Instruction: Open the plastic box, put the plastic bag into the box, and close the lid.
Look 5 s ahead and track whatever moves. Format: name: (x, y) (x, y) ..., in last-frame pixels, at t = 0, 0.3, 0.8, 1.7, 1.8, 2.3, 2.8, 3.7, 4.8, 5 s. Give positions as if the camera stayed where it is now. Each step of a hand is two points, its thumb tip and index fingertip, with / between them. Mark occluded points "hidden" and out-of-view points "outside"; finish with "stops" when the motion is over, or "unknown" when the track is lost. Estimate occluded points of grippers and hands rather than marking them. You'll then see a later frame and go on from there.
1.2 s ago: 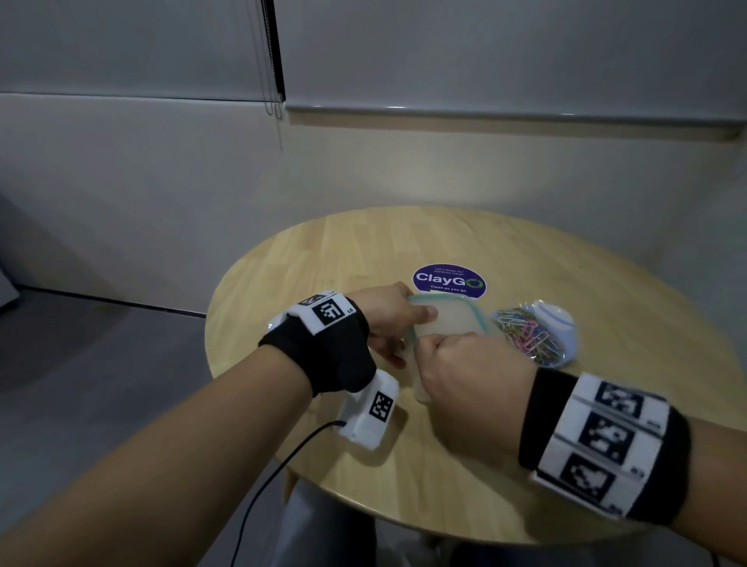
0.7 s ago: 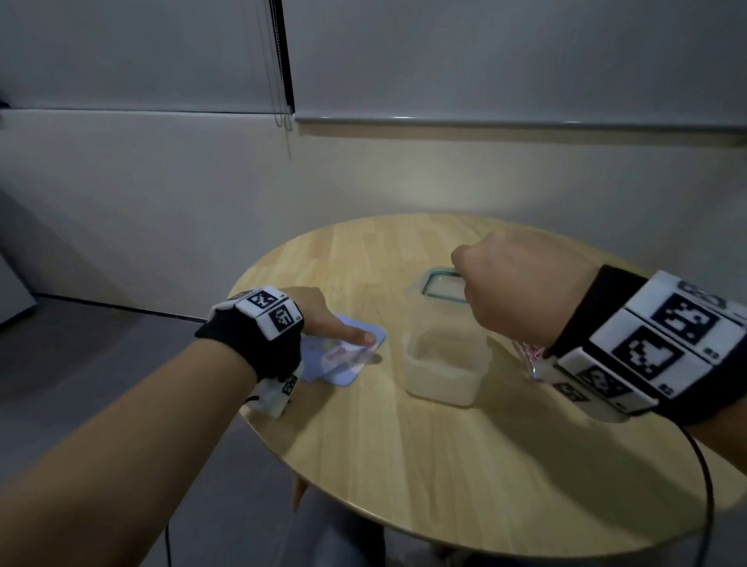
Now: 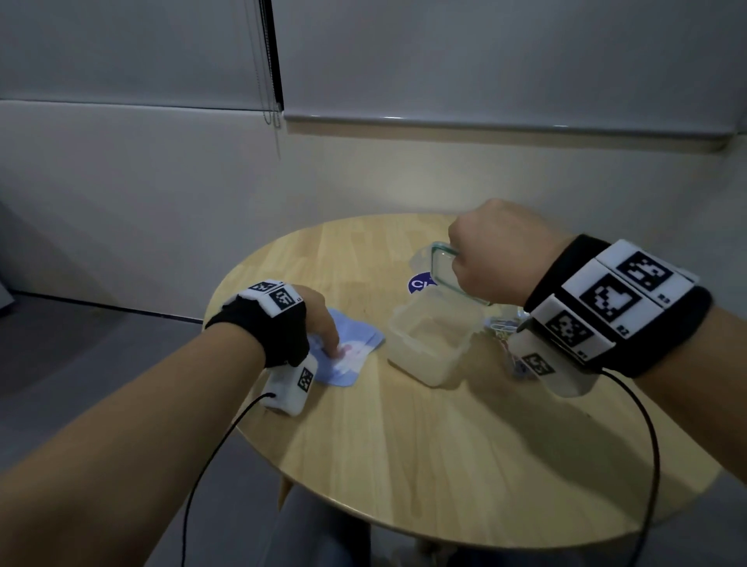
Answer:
translucent plastic box: (433, 339) (433, 339) (433, 339) (433, 339) (433, 339) (433, 339) (433, 339) (433, 339) (433, 339) (417, 361)
clear lid with green rim: (451, 269) (453, 272) (456, 262) (451, 278) (453, 278) (454, 277) (450, 278) (430, 294) (419, 325) (417, 324)
blue printed plastic bag: (348, 347) (336, 301) (429, 313) (428, 331) (429, 331) (424, 341) (414, 334) (440, 334) hidden hidden
left hand: (342, 351)/(319, 337) (320, 295)/(320, 280) (404, 310)/(412, 297) (399, 305)/(392, 301) (402, 303)/(393, 301) (439, 335)/(410, 319) (410, 352)/(410, 334) (417, 334)/(421, 328) (371, 298)/(374, 300) (395, 315)/(389, 324)
right hand: (461, 254)/(479, 259) (456, 242)/(479, 253) (466, 233)/(458, 241) (446, 249)/(445, 256) (451, 249)/(445, 257) (452, 243)/(444, 257) (446, 250)/(440, 265) (430, 273)/(438, 286) (428, 366)/(407, 327) (426, 387)/(404, 324)

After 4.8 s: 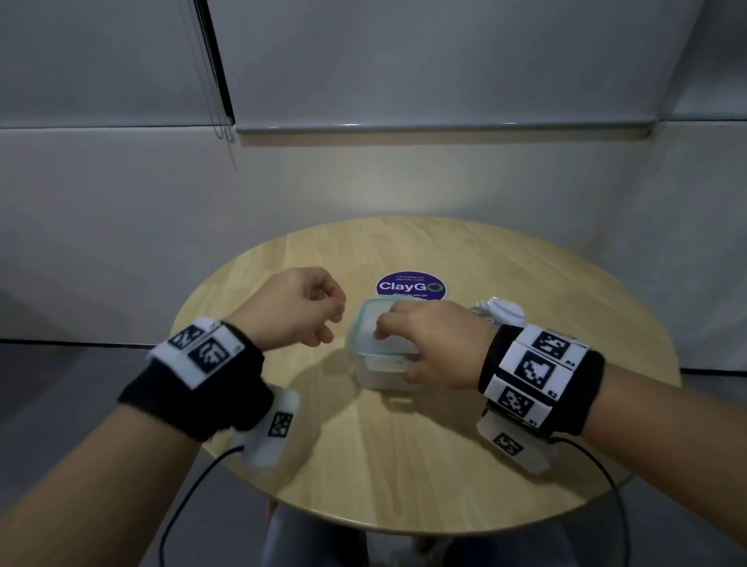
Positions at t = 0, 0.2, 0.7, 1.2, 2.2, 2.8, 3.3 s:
translucent plastic box: (385, 362) (384, 361) (401, 358) (403, 359) (395, 362) (408, 334) (412, 323)
clear lid with green rim: (385, 326) (384, 326) (400, 321) (402, 321) (393, 325) (406, 304) (411, 295)
left hand: (336, 305)/(340, 306) (363, 318)/(358, 328) (380, 327)/(370, 334) (386, 321)/(360, 320) (387, 316)/(396, 305) (387, 293)/(387, 278) (387, 259)/(373, 256)
right hand: (399, 366)/(375, 329) (398, 386)/(372, 327) (413, 349)/(412, 297) (410, 364)/(416, 305) (406, 366)/(405, 330) (459, 337)/(463, 280) (490, 322)/(486, 289)

